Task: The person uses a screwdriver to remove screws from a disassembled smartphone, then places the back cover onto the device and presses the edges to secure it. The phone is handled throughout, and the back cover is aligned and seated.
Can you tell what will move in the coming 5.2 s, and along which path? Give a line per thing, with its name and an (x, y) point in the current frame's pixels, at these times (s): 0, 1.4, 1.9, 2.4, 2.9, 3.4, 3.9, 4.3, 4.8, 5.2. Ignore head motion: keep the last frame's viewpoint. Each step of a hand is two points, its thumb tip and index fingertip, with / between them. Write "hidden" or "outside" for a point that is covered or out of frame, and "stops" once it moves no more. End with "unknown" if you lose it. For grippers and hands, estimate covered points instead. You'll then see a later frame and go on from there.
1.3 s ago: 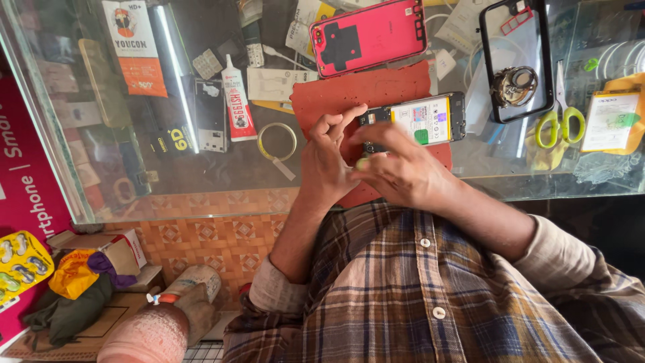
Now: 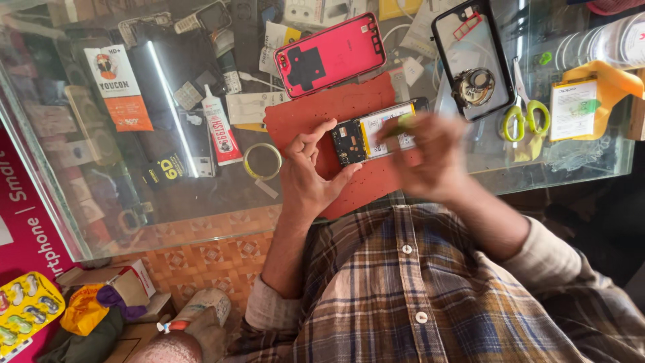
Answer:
red phone back cover: (330, 55) (330, 55) (330, 55) (330, 55) (333, 52) (348, 87) (339, 164) (350, 167) (348, 172) (295, 193)
green screwdriver: (402, 124) (494, 88) (572, 29) (540, 46) stops
round metal magnetic screw holder: (474, 87) (488, 84) (536, 56) (590, 24) stops
left hand: (361, 163)/(316, 132) (365, 163)/(336, 129) (361, 162)/(335, 129) (358, 161)/(335, 129) (356, 164)/(333, 131) (360, 164)/(333, 128) (342, 148)/(334, 128) (350, 150)/(346, 124) (346, 155)/(333, 119) (294, 172)/(290, 148)
right hand: (407, 137)/(421, 118) (474, 94)/(501, 54) (552, 46)/(589, 24) (518, 52)/(531, 33) (371, 52)/(370, 25) (397, 83)/(389, 75) (450, 125)/(454, 122) outside (631, 15)/outside (408, 153)/(399, 142)

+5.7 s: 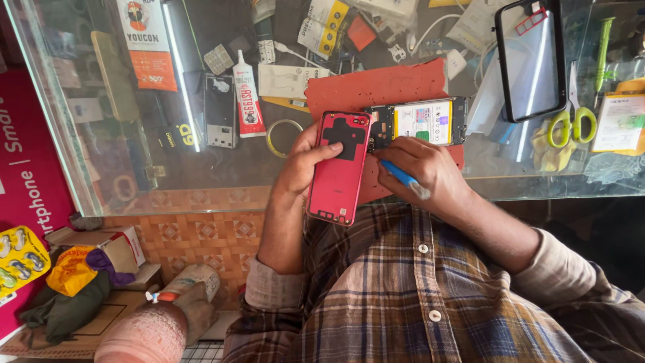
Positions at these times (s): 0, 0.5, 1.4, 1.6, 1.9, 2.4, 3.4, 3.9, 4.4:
red phone back cover: (339, 167) (343, 169) (384, 174) (364, 172) (365, 172) (383, 169) (387, 167) (382, 162) (339, 160)
blue-handled brush: (401, 176) (405, 173) (476, 198) (459, 157) (451, 170) (462, 167) (453, 182) (448, 175) (400, 188)
left hand: (337, 147)/(345, 123) (342, 148)/(349, 122) (377, 176)/(383, 146) (364, 154)/(367, 138) (364, 157)/(368, 142) (376, 173)/(388, 141) (381, 169)/(392, 137) (376, 167)/(389, 137) (340, 143)/(341, 135)
right hand: (381, 168)/(378, 152) (384, 168)/(384, 154) (432, 174)/(422, 155) (424, 161)/(406, 128) (429, 155)/(429, 140) (430, 159)/(438, 157) (420, 162)/(438, 159) (417, 165)/(429, 160) (384, 179)/(390, 174)

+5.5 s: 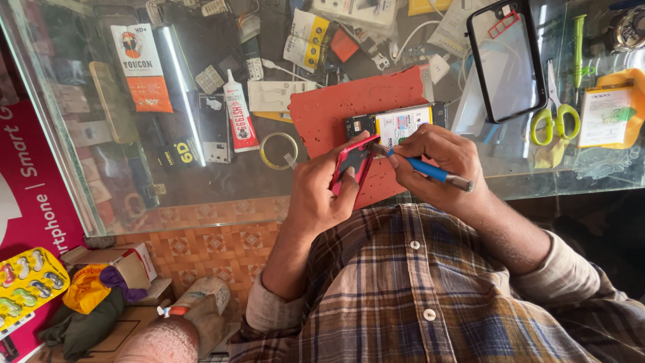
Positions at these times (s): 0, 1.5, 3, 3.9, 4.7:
black smartphone body: (397, 127) (397, 127) hidden (390, 145) (388, 136)
red phone back cover: (354, 166) (339, 152) (391, 135) (389, 140) (388, 128)
left hand: (349, 168)/(362, 136) (326, 149)/(311, 130) (362, 167)/(359, 140) (373, 154)/(370, 134) (360, 141)/(359, 126)
right hand: (395, 161)/(406, 154) (574, 52)/(612, 3) (415, 160)/(390, 137) (414, 152)/(404, 133) (426, 133)/(415, 122)

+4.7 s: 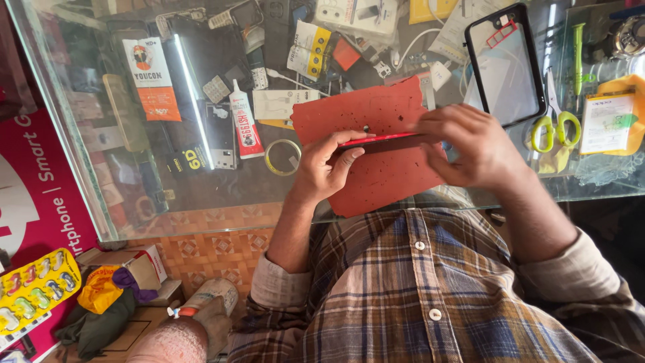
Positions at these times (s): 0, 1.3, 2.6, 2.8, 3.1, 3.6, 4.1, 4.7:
black smartphone body: (388, 144) (380, 146) (388, 157) (385, 158) hidden hidden hidden (373, 151)
red phone back cover: (388, 136) (371, 136) (390, 151) (385, 153) (385, 148) (370, 151) (375, 159) (373, 143)
left hand: (361, 149)/(360, 134) (361, 148)/(361, 132) (375, 170)/(375, 145) (370, 169)/(370, 148) (374, 163)/(373, 142) (358, 164)/(363, 145) (352, 165)/(363, 147) (352, 152)/(336, 136)
right hand: (426, 141)/(415, 130) (407, 143)/(384, 132) (419, 147)/(419, 127) (397, 163)/(394, 141) (396, 152)/(395, 142) (387, 154)/(381, 148) (384, 162)/(384, 147) (407, 157)/(416, 138)

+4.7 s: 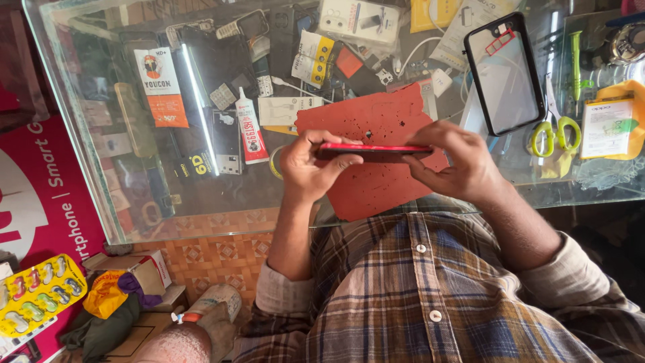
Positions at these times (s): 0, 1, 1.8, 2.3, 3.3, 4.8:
red phone back cover: (375, 147) (383, 141) (382, 139) stops
left hand: (354, 157)/(338, 141) (370, 136)/(361, 122) (369, 133)/(362, 122) (369, 132)/(362, 121) (369, 131)/(363, 120) (373, 129)/(368, 117)
right hand: (408, 161)/(417, 143) (403, 165)/(396, 145) (402, 164)/(393, 142) (402, 163)/(394, 141) stops

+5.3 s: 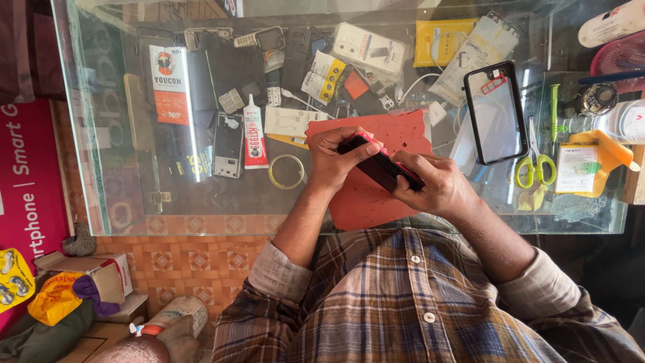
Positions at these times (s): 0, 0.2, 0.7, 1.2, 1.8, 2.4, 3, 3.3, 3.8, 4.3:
red phone back cover: (385, 153) (385, 153) (385, 153) (385, 152) (390, 158) (395, 174) stops
left hand: (373, 146)/(370, 135) (374, 146)/(369, 136) (374, 146)/(370, 135) (373, 146)/(369, 136) (374, 146)/(365, 122) (385, 140)/(370, 135) stops
right hand: (401, 179)/(397, 156) (402, 179)/(397, 156) (401, 179)/(396, 156) (400, 180)/(395, 157) (400, 181)/(406, 150) (404, 167)/(401, 169) (397, 167)/(396, 167) stops

